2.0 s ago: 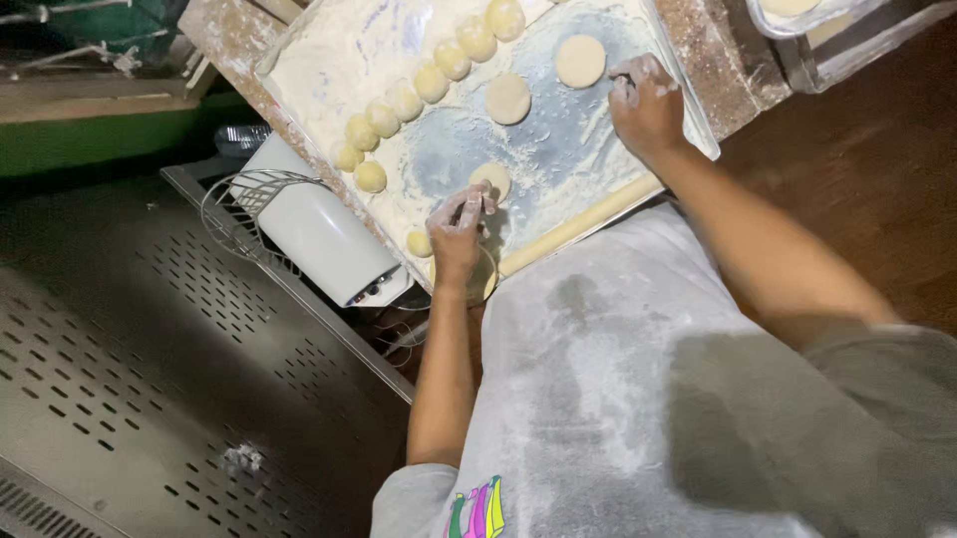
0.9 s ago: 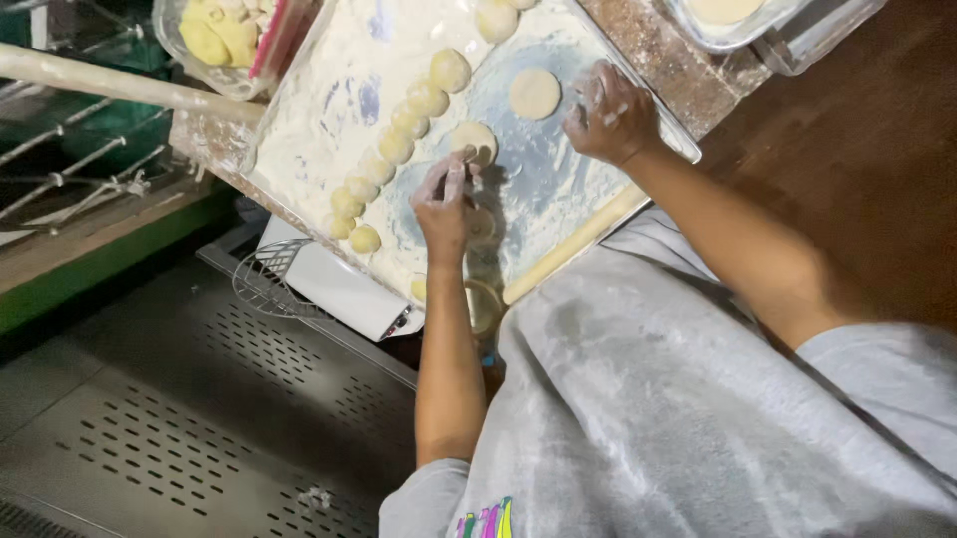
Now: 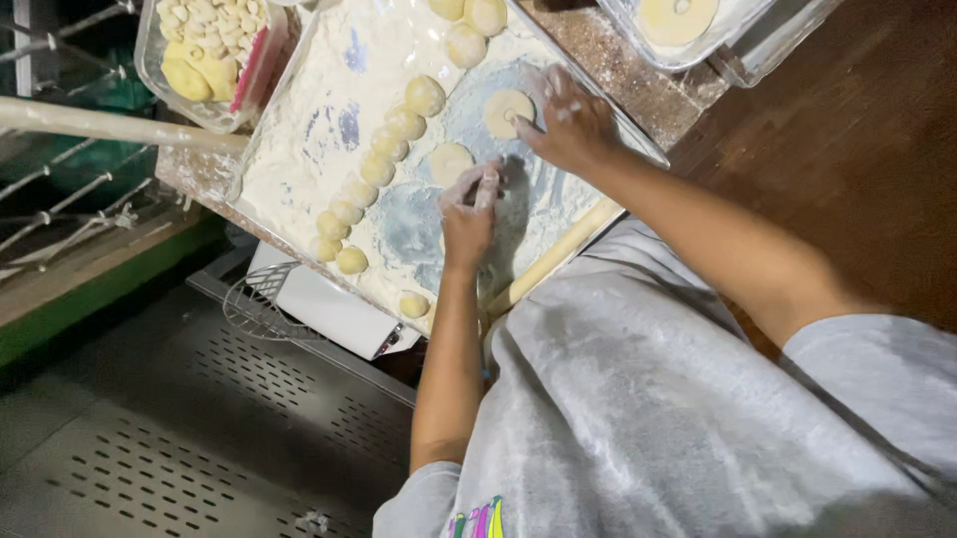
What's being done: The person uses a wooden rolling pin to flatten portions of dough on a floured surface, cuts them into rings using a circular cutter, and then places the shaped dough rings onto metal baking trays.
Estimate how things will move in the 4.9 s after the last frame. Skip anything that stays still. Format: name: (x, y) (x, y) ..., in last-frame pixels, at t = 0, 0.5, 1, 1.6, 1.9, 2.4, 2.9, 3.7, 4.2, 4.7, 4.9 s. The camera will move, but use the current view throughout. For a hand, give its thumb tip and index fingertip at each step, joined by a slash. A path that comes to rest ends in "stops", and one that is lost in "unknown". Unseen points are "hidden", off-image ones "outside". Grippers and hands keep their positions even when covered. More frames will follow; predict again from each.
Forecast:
flat dough ring: (508, 112) (514, 166) outside outside outside stops
flat dough ring: (450, 163) (461, 167) (418, 204) (551, 157) outside outside hidden hidden hidden outside outside
flat dough ring: (462, 248) (462, 248) (462, 248) (462, 248) (462, 248) (462, 248) (462, 248) (434, 292) (405, 300) (426, 285) (451, 259)
small dough centre cutouts: hidden hidden (518, 147) (518, 147) (518, 147) (518, 147) (518, 147) (436, 236) (432, 176) hidden hidden
left hand: (492, 176)/(499, 167) (465, 182)/(438, 155) (426, 209)/(398, 201) (558, 156)/(539, 141) outside outside (513, 263)/(477, 257) (425, 309)/(410, 285) (390, 315)/(386, 289) (410, 296)/(406, 271) (424, 282)/(417, 239)
right hand: (515, 130)/(523, 82) (514, 187)/(506, 168) outside outside unknown

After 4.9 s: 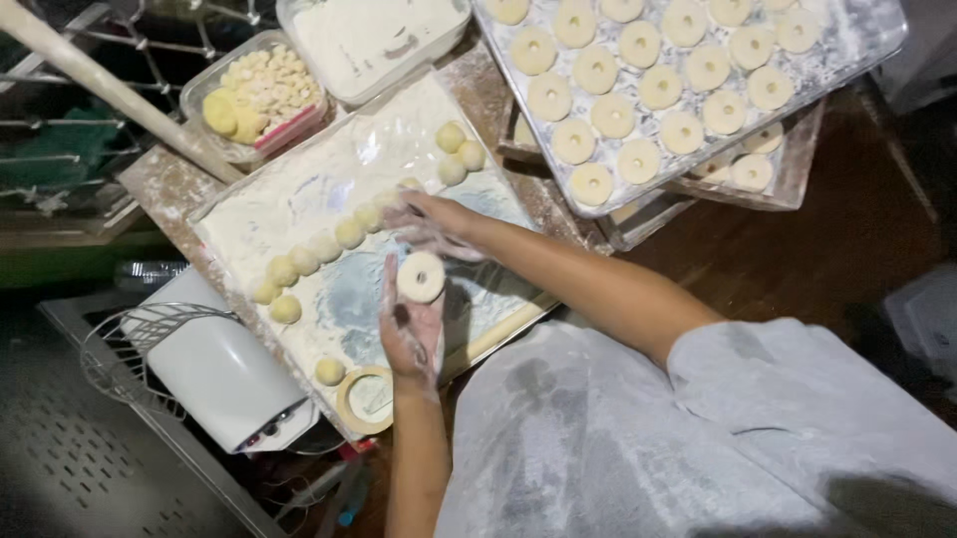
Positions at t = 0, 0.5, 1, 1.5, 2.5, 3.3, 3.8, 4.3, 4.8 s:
flat dough ring: (420, 276) (819, 71) (866, 39) (879, 4) hidden hidden hidden hidden hidden
yellow dough ball: (450, 138) (450, 138) (450, 138) (450, 138) (402, 129) (326, 193) (329, 177) (379, 242) (389, 247)
yellow dough ball: (265, 291) (265, 291) (265, 291) (265, 291) (249, 282) (321, 210) (297, 219) (329, 273) (367, 301)
left hand: (393, 288)/(392, 258) (755, 81)/(772, 31) (775, 52)/(801, 21) (514, 88)/(524, 93) (250, 285)/(236, 277) (312, 207)/(300, 192) (292, 220)/(280, 202) (328, 275)/(312, 268) (279, 279)/(254, 266)
right hand: (398, 190)/(379, 201) (841, 58)/(823, 46) (837, 71)/(845, 50) (786, 48)/(775, 30) (383, 141)/(384, 124) (324, 200)/(312, 185) (327, 198)/(323, 181) (386, 246)/(369, 234) (318, 271)/(299, 251)

